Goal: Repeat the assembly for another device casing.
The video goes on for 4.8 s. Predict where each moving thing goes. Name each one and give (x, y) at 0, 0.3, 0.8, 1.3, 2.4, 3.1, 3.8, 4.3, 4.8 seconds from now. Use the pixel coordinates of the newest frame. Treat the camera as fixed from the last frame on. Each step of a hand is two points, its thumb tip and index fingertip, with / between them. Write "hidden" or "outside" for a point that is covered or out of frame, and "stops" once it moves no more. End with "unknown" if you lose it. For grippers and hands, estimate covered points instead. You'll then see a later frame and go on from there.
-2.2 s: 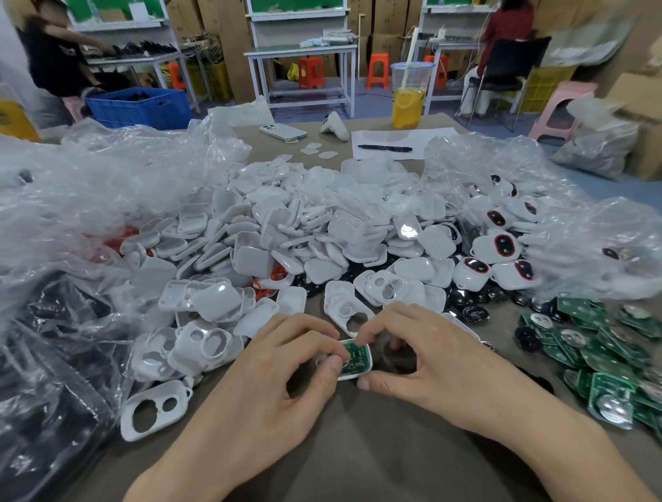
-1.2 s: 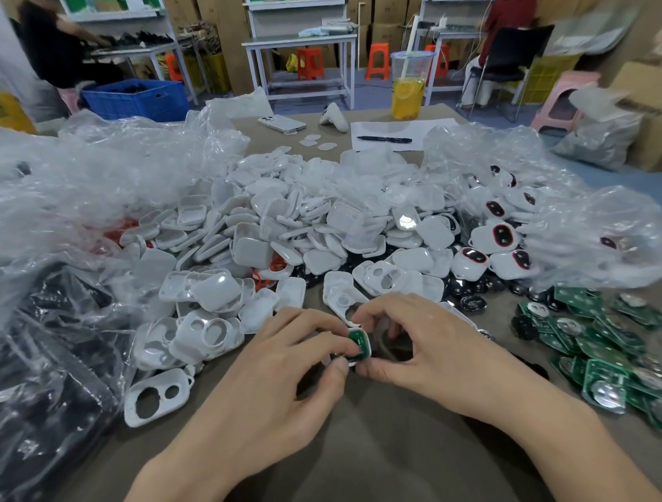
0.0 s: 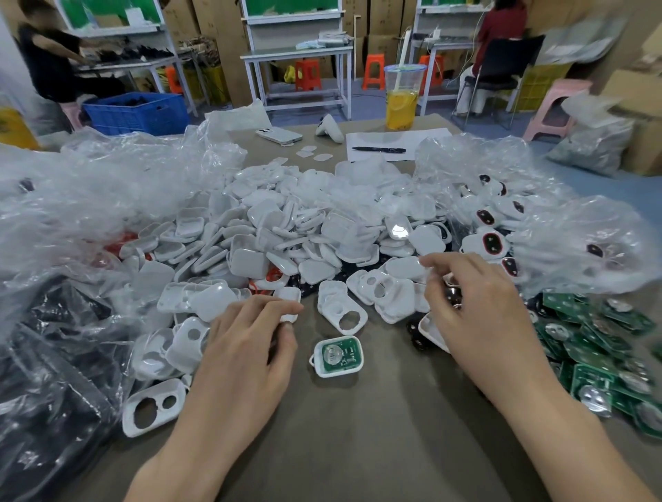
white plastic back cover: hidden hidden hidden hidden hidden hidden (363, 293) (355, 302) (347, 308)
left hand: (287, 329)/(301, 311) (284, 329)/(299, 314) (269, 316)/(282, 301) (276, 295)/(269, 286) (272, 288)/(267, 272) (287, 297)/(293, 282) (351, 311)/(347, 284) (351, 311)/(350, 301) (347, 309)/(358, 287)
right hand: (432, 279)/(420, 263) (409, 298)/(408, 280) (420, 286)/(412, 279) (426, 282)/(411, 276) (421, 280)/(407, 275) (389, 312)/(393, 285) (371, 310)/(374, 296) (368, 318)/(369, 300) (371, 305)/(366, 298)

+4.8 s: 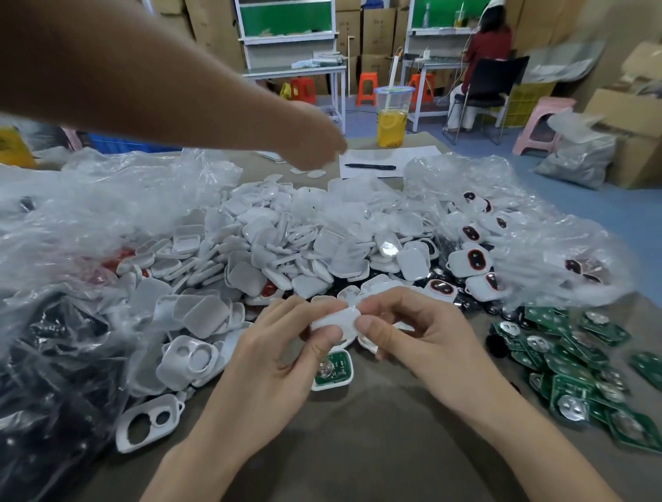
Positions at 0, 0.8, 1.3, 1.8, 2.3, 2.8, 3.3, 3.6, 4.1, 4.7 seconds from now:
white casing with green circuit board: (332, 370) (332, 370) (327, 374) (328, 381) (330, 381) (327, 383) (330, 381) (328, 379) stops
white plastic back cover: (336, 325) (274, 325) hidden hidden hidden hidden hidden hidden hidden hidden
left hand: (336, 326)/(347, 304) (284, 345)/(273, 312) (321, 387)/(316, 369) (325, 392)/(324, 378) (329, 392)/(324, 378) (318, 370)/(320, 367) (326, 388)/(327, 378) (313, 366)/(317, 364) (326, 386)/(322, 371) (328, 379)/(322, 365)
right hand: (358, 322)/(354, 315) (331, 387)/(324, 335) (334, 397)/(315, 330) (334, 409)/(313, 334) (336, 410)/(316, 334) (335, 409)/(315, 335) (335, 408)/(315, 335) (336, 409)/(314, 339) (335, 410)/(311, 340) (335, 411)/(317, 328)

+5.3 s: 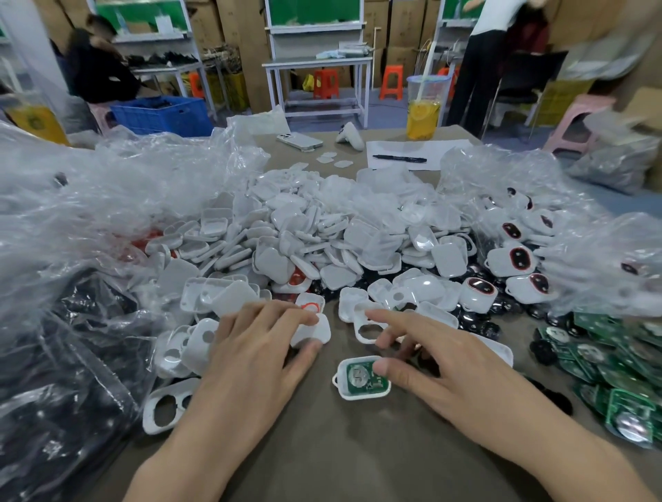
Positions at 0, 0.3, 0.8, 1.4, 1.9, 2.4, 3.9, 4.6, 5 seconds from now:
white plastic back cover: (312, 329) (336, 334) (363, 374) (367, 377) (368, 377) (374, 375) (375, 371) (362, 382) (370, 371)
left hand: (319, 342)/(314, 326) (342, 354)/(338, 336) (372, 393)/(367, 375) (372, 396)/(375, 383) (370, 396)/(372, 385) (370, 393)/(372, 385) (379, 395)/(380, 392) (349, 354)/(332, 385) (363, 365)/(359, 361)
right hand: (377, 368)/(361, 315) (366, 430)/(357, 318) (370, 407)/(359, 317) (368, 406)/(359, 320) (370, 405)/(356, 331) (371, 404)/(355, 331) (372, 387)/(355, 329) (372, 385)/(368, 362) (378, 383)/(380, 356)

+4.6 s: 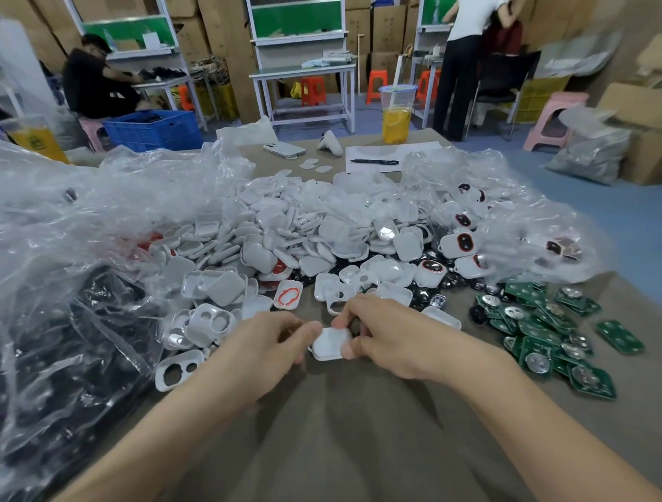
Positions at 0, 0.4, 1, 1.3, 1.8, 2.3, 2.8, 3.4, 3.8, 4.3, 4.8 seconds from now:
white casing with green circuit board: (331, 346) (335, 333) (334, 297) (334, 299) (336, 297) (334, 299) (328, 295) (335, 288) (335, 301) (335, 309) (334, 308)
white plastic back cover: (331, 343) (335, 331) (334, 295) (334, 297) (336, 295) (334, 298) (328, 295) hidden hidden hidden hidden
left hand: (319, 320)/(307, 347) (329, 327)/(324, 322) (336, 292)/(333, 286) (330, 298)/(331, 294) (334, 295)/(334, 284) (330, 299)/(336, 288) (315, 291)/(331, 282) (319, 286)/(332, 300) (328, 290)/(338, 300) (332, 294)/(337, 312) (328, 295)/(334, 311)
right hand: (339, 345)/(335, 327) (343, 342)/(342, 319) (342, 297)/(343, 281) (342, 301)/(344, 286) (346, 290)/(345, 279) (338, 300)/(339, 287) (336, 297)/(331, 287) (344, 279)/(331, 270) (341, 290)/(328, 275) (341, 300)/(325, 284) (342, 297)/(325, 283)

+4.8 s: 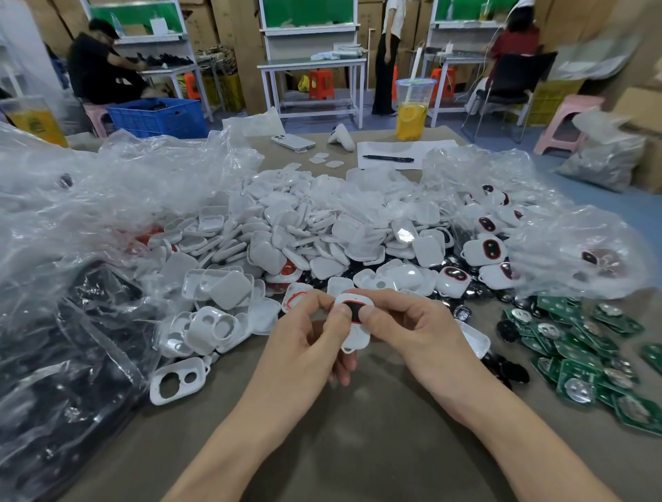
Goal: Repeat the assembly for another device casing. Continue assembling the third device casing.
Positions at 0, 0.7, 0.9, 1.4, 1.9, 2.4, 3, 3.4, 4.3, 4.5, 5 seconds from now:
white casing with green circuit board: (353, 320) (354, 313) (350, 317) (359, 300) (495, 219) hidden hidden hidden hidden hidden hidden
white plastic back cover: hidden hidden hidden hidden hidden hidden hidden (319, 235) (368, 243) (372, 243) (384, 260)
left hand: (346, 305)/(352, 323) (347, 304)/(358, 309) (343, 304)/(356, 316) (355, 312)/(366, 296) (485, 220)/(501, 228) (337, 275)/(344, 257) (326, 219)/(331, 196) (317, 239)/(318, 225) (318, 255)/(325, 244) (319, 259)/(323, 249) (306, 257)/(313, 238)
right hand: (362, 309)/(343, 291) (365, 306)/(347, 285) (359, 313)/(341, 292) (373, 288)/(361, 269) (483, 252)/(492, 227) (401, 259)/(384, 225) (371, 284)/(378, 262) (367, 241)/(359, 222) (362, 243)/(359, 215) (358, 245)/(363, 213) (377, 253)/(360, 238)

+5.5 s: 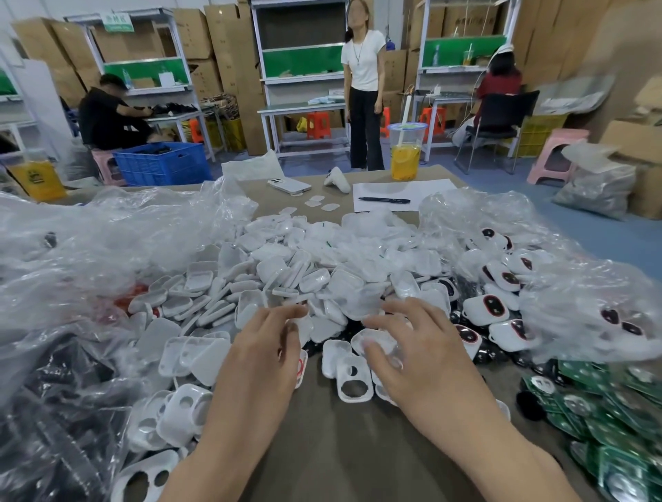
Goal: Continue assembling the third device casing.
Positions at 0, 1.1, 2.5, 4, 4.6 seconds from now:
white front shell with two holes: (354, 379) (364, 341) (384, 344) (384, 340) (382, 338)
red plastic trim ring: (300, 367) (300, 367) (351, 325) (344, 334) (342, 330)
left hand: (293, 328)/(311, 312) (348, 344)/(359, 335) (340, 321)/(348, 321) (341, 331)/(339, 334) (346, 335)/(340, 326)
right hand: (364, 339)/(361, 321) (345, 348)/(353, 343) (359, 320)/(344, 320) (355, 332)/(346, 327) (348, 327)/(342, 315)

